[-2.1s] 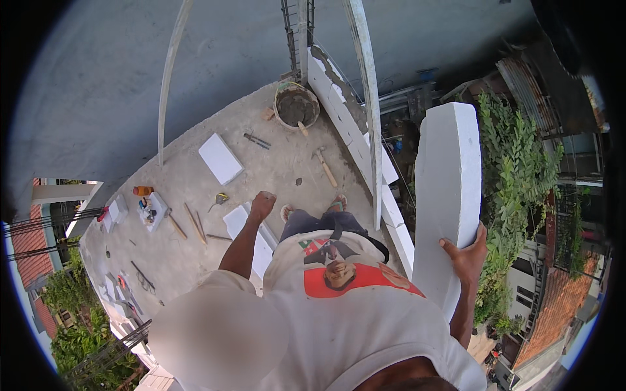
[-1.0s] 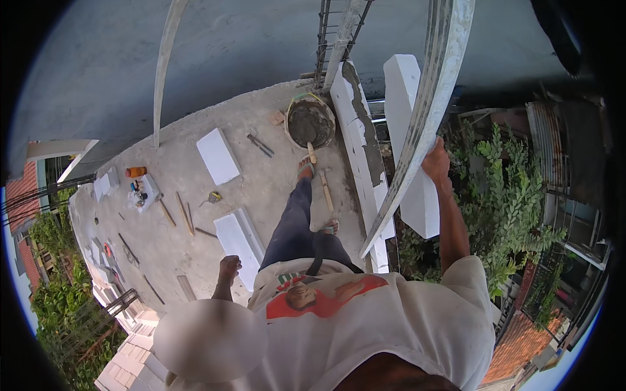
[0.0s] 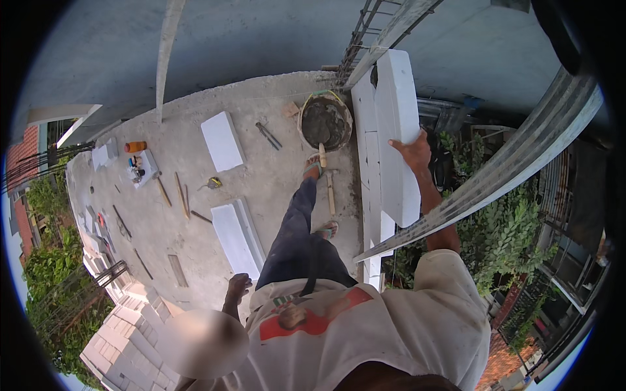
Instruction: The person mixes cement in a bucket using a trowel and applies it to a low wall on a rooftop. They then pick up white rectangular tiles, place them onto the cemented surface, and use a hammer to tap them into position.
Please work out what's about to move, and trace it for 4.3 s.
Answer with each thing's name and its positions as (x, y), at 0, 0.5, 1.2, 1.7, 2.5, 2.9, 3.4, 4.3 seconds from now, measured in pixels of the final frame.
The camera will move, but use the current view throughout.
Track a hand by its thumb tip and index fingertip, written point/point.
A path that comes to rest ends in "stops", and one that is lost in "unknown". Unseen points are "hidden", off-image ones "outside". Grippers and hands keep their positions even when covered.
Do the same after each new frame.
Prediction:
large white rectangular block: (398, 137) (395, 134) (394, 132) (393, 133) (398, 135) (403, 181) (382, 119) (401, 160)
left hand: (247, 275)/(248, 275) (247, 277)/(249, 278) (246, 277)/(247, 278) (248, 279)/(250, 278) (380, 147)/(394, 132) (395, 155)/(412, 152) (388, 146)/(409, 140) (382, 156)/(415, 161)
right hand: (391, 142)/(419, 129) (388, 141)/(416, 128) (386, 138)/(416, 125) (385, 139)/(415, 125) (383, 175)/(403, 166) (380, 249)/(388, 256) (212, 256)/(210, 258) (315, 239)/(317, 241)

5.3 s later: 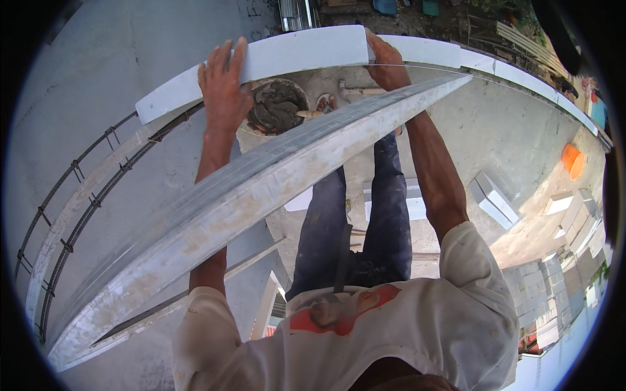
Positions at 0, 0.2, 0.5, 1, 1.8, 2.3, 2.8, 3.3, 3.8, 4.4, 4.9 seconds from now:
large white rectangular block: (254, 64) (261, 60) (259, 65) (232, 49) (249, 64) (237, 64) (222, 68) (213, 81) (239, 66) (243, 66) (246, 65)
claw hammer with wooden handle: (360, 91) (360, 91) (360, 91) (375, 128) (456, 201) (509, 43) (149, 73) (155, 93) (171, 84) (321, 16) (368, 37)
left hand: (247, 82)/(245, 42) (247, 82)/(246, 41) (236, 88)/(233, 47) (235, 86)/(226, 42) (265, 78)/(251, 38) (274, 82)/(249, 38) (275, 73)/(260, 43) (273, 78)/(264, 51) (274, 74)/(265, 47) (285, 74)/(267, 33) (288, 73)/(271, 33)
right hand: (359, 59)/(362, 30) (365, 76)/(375, 51) (383, 116)/(390, 105) (372, 94)/(373, 87) (456, 222)/(461, 224) (512, 125)/(509, 91) (194, 60)/(167, 61) (194, 77)/(181, 77) (215, 65)/(189, 70) (401, 36)/outside (439, 55)/(403, 27)

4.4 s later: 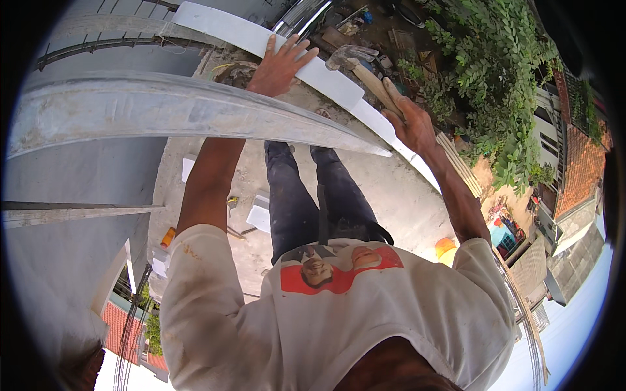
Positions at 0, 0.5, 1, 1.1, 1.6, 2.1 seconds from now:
large white rectangular block: (276, 49) (278, 51) (256, 46) (272, 37) (278, 37) (278, 37)
claw hammer with wooden handle: (366, 78) (367, 100) (393, 108) (422, 135) (346, 213) hidden
left hand: (292, 76)/(314, 47) (295, 77)/(316, 49) (303, 74)/(313, 48) (310, 79)/(320, 49) (260, 180)/(252, 166) (236, 126)/(233, 126)
right hand: (384, 111)/(388, 79) (391, 130)/(387, 106) (398, 141)/(404, 117) (410, 164)/(418, 156) (346, 227)/(348, 231) (323, 157)/(319, 158)

